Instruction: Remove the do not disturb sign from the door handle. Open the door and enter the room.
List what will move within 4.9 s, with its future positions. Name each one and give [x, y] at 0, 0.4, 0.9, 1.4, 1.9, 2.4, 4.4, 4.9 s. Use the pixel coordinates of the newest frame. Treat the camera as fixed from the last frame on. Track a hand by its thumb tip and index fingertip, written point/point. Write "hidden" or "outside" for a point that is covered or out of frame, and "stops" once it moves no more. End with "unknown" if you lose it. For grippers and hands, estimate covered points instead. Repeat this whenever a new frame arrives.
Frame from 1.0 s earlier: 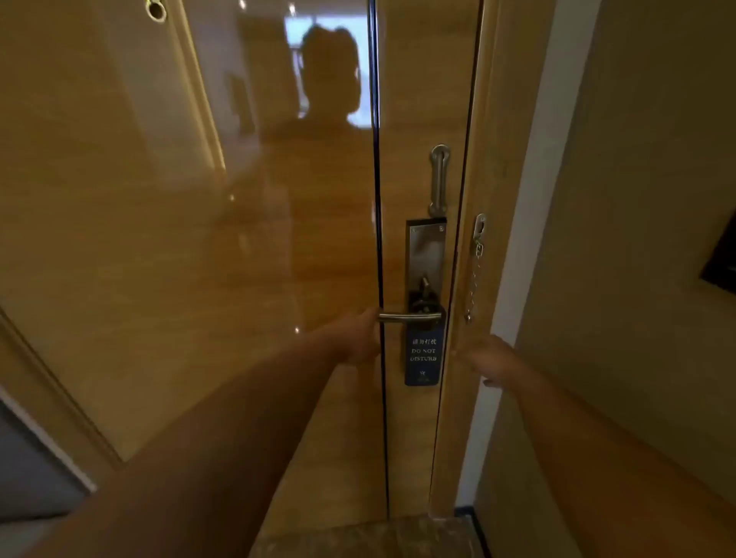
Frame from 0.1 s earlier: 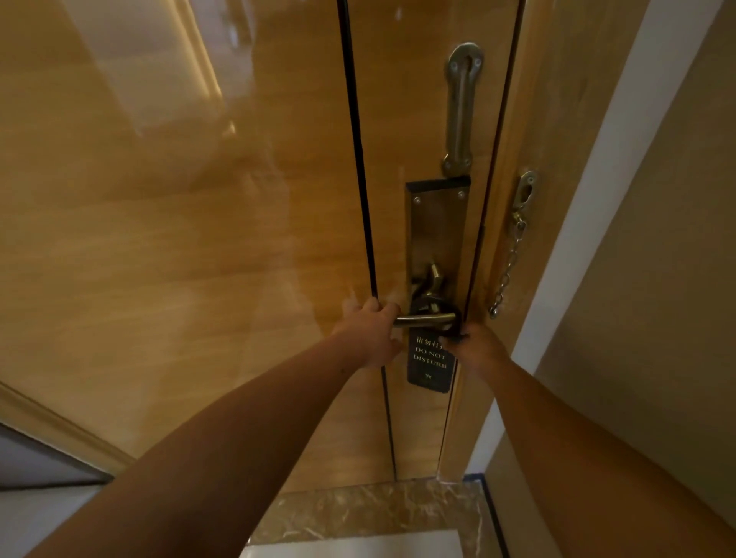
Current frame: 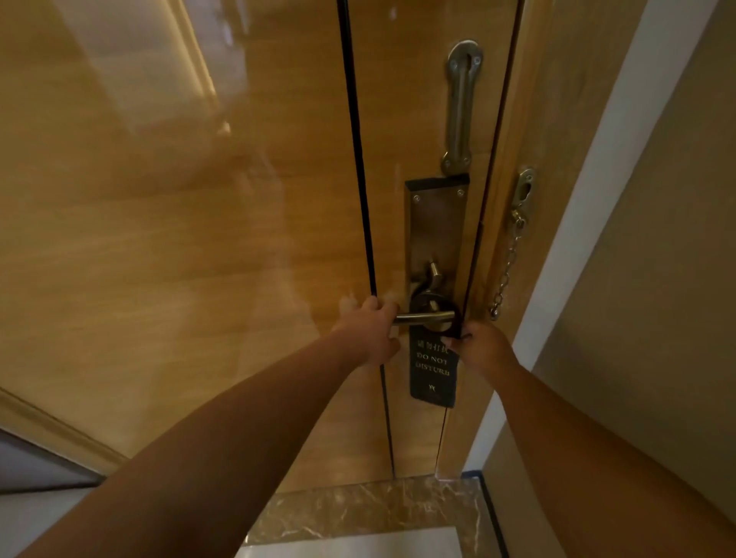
dark do not disturb sign: [434, 354] [443, 381] [341, 406] [504, 420] [507, 416] [514, 438] outside hidden
glossy wooden door with lever handle: [253, 242] [253, 242] [253, 242] [253, 242] [323, 232] [275, 250] hidden outside
left hand: [397, 342]/[396, 311] [372, 312]/[375, 299] [341, 276]/[341, 291] [437, 300]/[422, 322] [433, 301]/[435, 333] [437, 389]/[433, 433] unknown
right hand: [441, 339]/[449, 343] [443, 342]/[453, 342] [356, 372]/[355, 369] [519, 382]/[519, 378] [517, 383]/[521, 381] [532, 411]/[529, 403] outside unknown

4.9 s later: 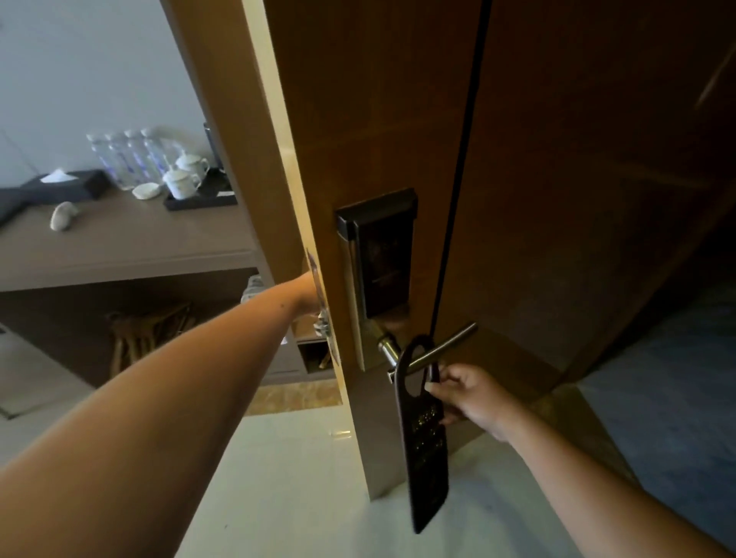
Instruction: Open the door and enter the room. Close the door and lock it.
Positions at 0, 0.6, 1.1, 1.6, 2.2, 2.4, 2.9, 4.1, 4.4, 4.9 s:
dark do not disturb sign: [423, 435] [406, 384] [429, 422] [480, 493] hidden hidden hidden hidden hidden hidden
glossy wooden door with lever handle: [483, 219] [496, 228] [529, 245] [582, 267] outside outside outside outside outside outside
left hand: [349, 299]/[359, 299] [335, 312]/[342, 296] [360, 335]/[370, 307] [417, 365]/[408, 360] [532, 460]/[586, 416] [571, 474]/[644, 469] outside/[722, 545] outside outside outside
right hand: [428, 387]/[429, 389] [420, 373]/[427, 367] [459, 413]/[463, 404] [511, 484]/[519, 478] outside outside outside outside outside outside

